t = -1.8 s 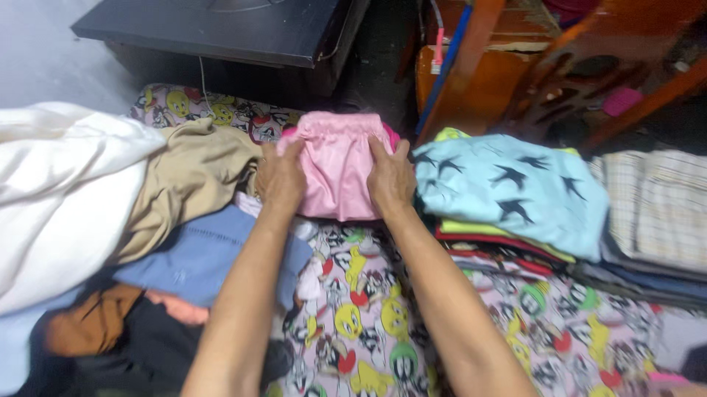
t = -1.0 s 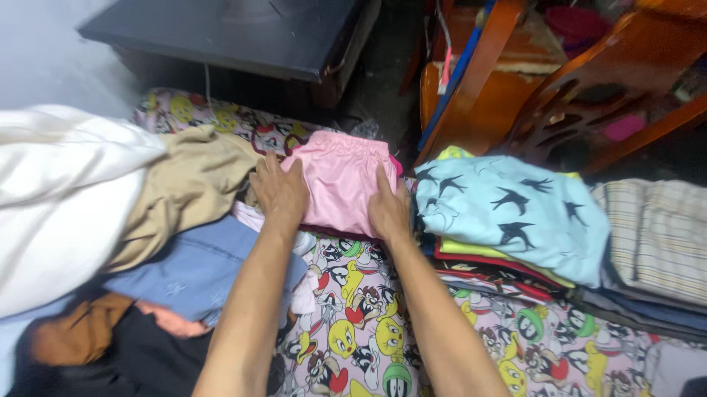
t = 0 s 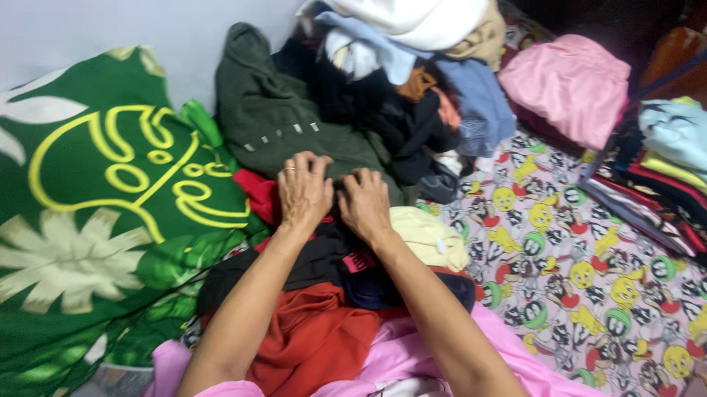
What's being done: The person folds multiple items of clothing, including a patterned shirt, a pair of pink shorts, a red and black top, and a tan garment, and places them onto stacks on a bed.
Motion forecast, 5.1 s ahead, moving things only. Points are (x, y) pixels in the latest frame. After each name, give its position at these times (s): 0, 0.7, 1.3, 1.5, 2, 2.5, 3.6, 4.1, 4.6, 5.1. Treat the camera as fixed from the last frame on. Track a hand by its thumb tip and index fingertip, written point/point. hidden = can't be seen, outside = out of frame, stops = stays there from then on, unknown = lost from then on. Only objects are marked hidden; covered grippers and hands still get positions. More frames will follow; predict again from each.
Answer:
red and black softball shirt: (271, 221) (348, 161) (644, 344) (650, 358) (580, 322) (624, 334) (635, 374) (559, 289) (555, 273) (570, 298)
left hand: (328, 184)/(325, 162) (435, 157)/(428, 149) (631, 346)/(627, 290) (621, 319)/(600, 309) (616, 253)/(606, 257) (608, 288)/(612, 273) (578, 345)/(611, 295) (545, 219)/(552, 199) (580, 367)/(593, 317) (603, 294)/(593, 304)
right hand: (339, 195)/(342, 179) (396, 167)/(403, 145) outside outside (661, 345)/(652, 342) outside outside outside (610, 323)/(608, 310) (685, 332)/(664, 320)

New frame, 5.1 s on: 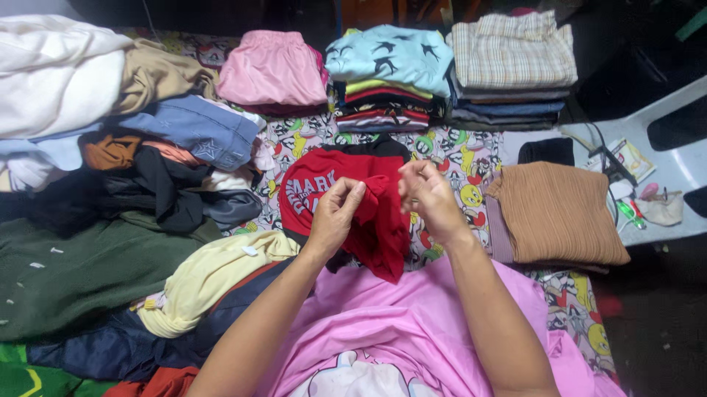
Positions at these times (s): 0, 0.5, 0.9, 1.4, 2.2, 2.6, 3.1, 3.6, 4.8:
red and black softball shirt: (351, 204) (353, 207) (382, 203) (363, 174) (362, 150) (301, 118) (371, 183) (398, 184) (423, 179)
left hand: (361, 185)/(364, 196) (360, 185)/(357, 188) (322, 188)/(324, 170) (221, 160)/(231, 153) (168, 108)/(185, 96) (169, 44)/outside (434, 54)/outside (342, 139)/(343, 128) (320, 140)/(323, 130)
right hand: (406, 170)/(401, 171) (384, 177)/(377, 180) (440, 140)/(433, 147) (540, 113)/(540, 100) (584, 88)/(589, 73) (473, 182)/(455, 166) (483, 40)/(446, 44) (501, 46)/(484, 62) (551, 49)/(542, 14)

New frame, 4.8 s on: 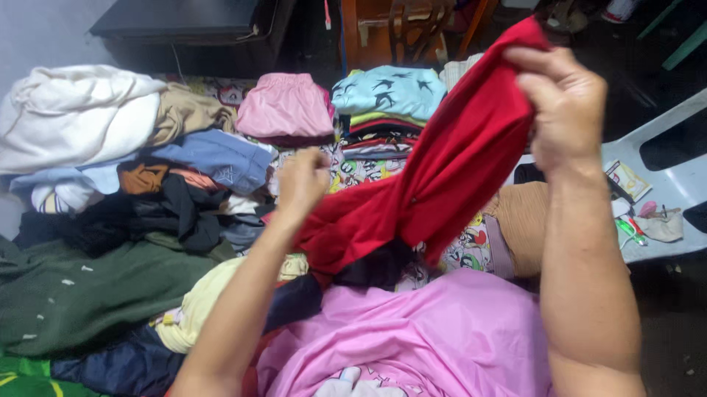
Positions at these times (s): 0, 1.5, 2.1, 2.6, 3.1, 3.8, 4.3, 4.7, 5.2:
red and black softball shirt: (414, 193) (363, 253) (376, 234) (390, 207) (383, 105) (371, 217) (364, 216) (379, 213) (374, 208)
left hand: (324, 162)/(327, 153) (252, 213)/(279, 220) (241, 232)/(227, 224) (220, 167)/(229, 156) (205, 34)/(215, 30) (262, 248)/(271, 236) (264, 244)/(262, 227) (303, 258)/(299, 244) (256, 200)/(285, 225)
right hand: (515, 80)/(505, 53) (464, 202)/(453, 198) (525, 178)/(525, 175) (580, 166)/(578, 152) (588, 101)/(579, 90) (474, 247)/(463, 230) (439, 226)/(442, 219) (301, 219)/(315, 202) (303, 218)/(285, 211)

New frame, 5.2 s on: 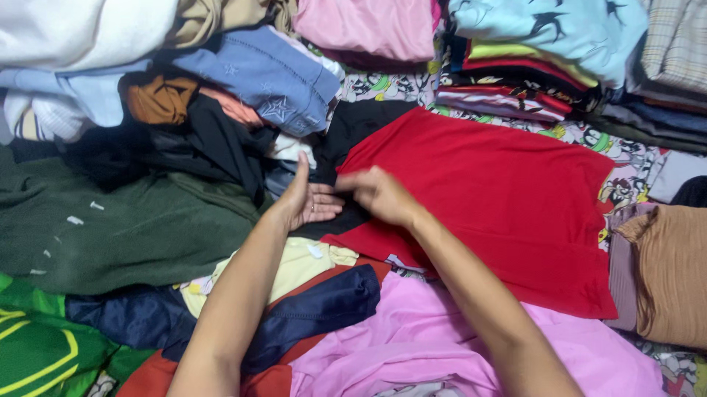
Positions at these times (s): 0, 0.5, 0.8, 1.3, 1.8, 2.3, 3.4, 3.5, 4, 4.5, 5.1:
red and black softball shirt: (458, 204) (455, 207) (457, 203) (451, 218) (456, 213) (454, 212) (451, 224) (449, 227) (460, 232) (457, 221) (437, 225)
left hand: (304, 158)/(334, 193) (308, 186)/(296, 177) (375, 182)/(377, 167) (424, 130)/(432, 115) (421, 134)/(413, 119) (416, 140)/(415, 123) (385, 213)/(390, 201) (375, 210)/(376, 199) (336, 158)/(352, 169) (331, 136)/(344, 150) (335, 160)/(314, 148)
right hand: (361, 196)/(341, 185) (379, 253)/(352, 232) (470, 190)/(461, 177) (562, 172)/(577, 165) (553, 171)/(559, 176) (576, 155)/(581, 144) (571, 229)/(562, 224) (545, 210)/(540, 204) (372, 153)/(385, 153) (358, 222)/(345, 205) (554, 194)/(572, 188)

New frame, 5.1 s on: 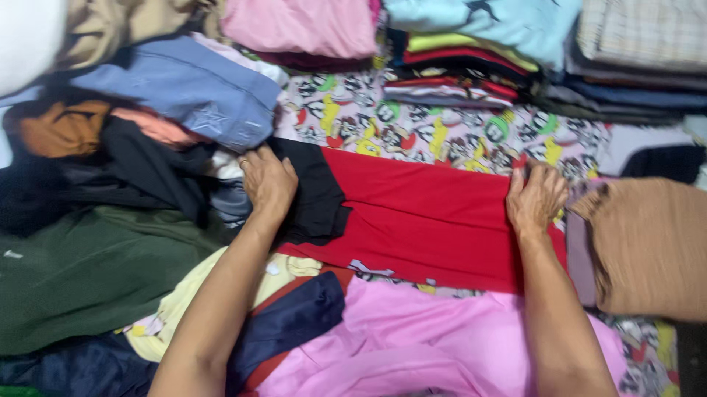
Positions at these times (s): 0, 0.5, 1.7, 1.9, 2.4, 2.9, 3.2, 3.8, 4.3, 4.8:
red and black softball shirt: (403, 218) (397, 222) (372, 205) (369, 204) (368, 209) (368, 211) (388, 200) (440, 194) (396, 200) (398, 206)
left hand: (288, 164)/(264, 153) (395, 225)/(378, 180) (425, 181)/(425, 169) (419, 167)/(401, 147) (395, 156)/(391, 149) (436, 218)/(422, 181) (463, 207)/(444, 170) (380, 150)/(439, 152) (347, 188)/(332, 166) (390, 173)/(371, 142)
right hand: (514, 172)/(531, 164) (510, 204)/(524, 203) (432, 211)/(445, 178) (424, 222)/(435, 182) (420, 234)/(431, 186) (455, 205)/(494, 197) (486, 182)/(479, 173) (481, 163)/(478, 138) (386, 211)/(396, 173) (408, 168)/(423, 141)

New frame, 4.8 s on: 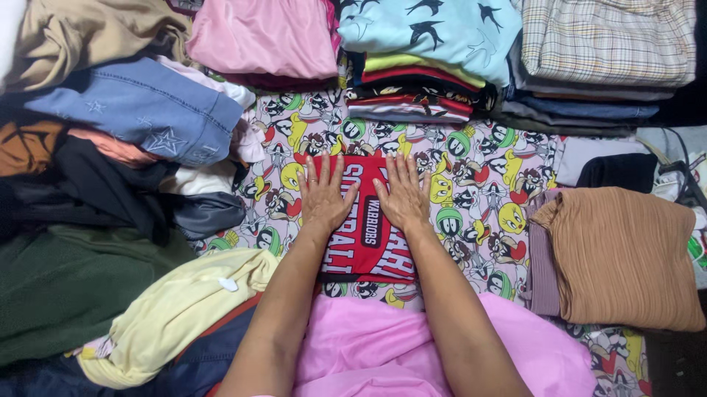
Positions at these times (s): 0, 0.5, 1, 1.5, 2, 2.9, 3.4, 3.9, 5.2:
red and black softball shirt: (367, 218) (363, 209) (408, 189) (381, 221) (407, 197) (435, 8) outside stops
black garment: (110, 187) (110, 187) (110, 187) (110, 187) (110, 187) (110, 187) (110, 187) (110, 187) (289, 182)
left hand: (358, 185)/(338, 154) (351, 290)/(344, 204) (293, 176)/(368, 171) (337, 190)/(310, 191) (370, 147)/(378, 158) (375, 6)/outside (310, 198)/(304, 181) (73, 278)/(54, 263) (209, 251)/(191, 223)
right hand: (375, 180)/(391, 153) (383, 221)/(427, 198) (399, 231)/(371, 201) (423, 228)/(448, 228) (463, 192)/(478, 187) (483, 40)/(497, 21) (366, 197)/(378, 182) (123, 262)/(121, 246) (319, 174)/(305, 142)

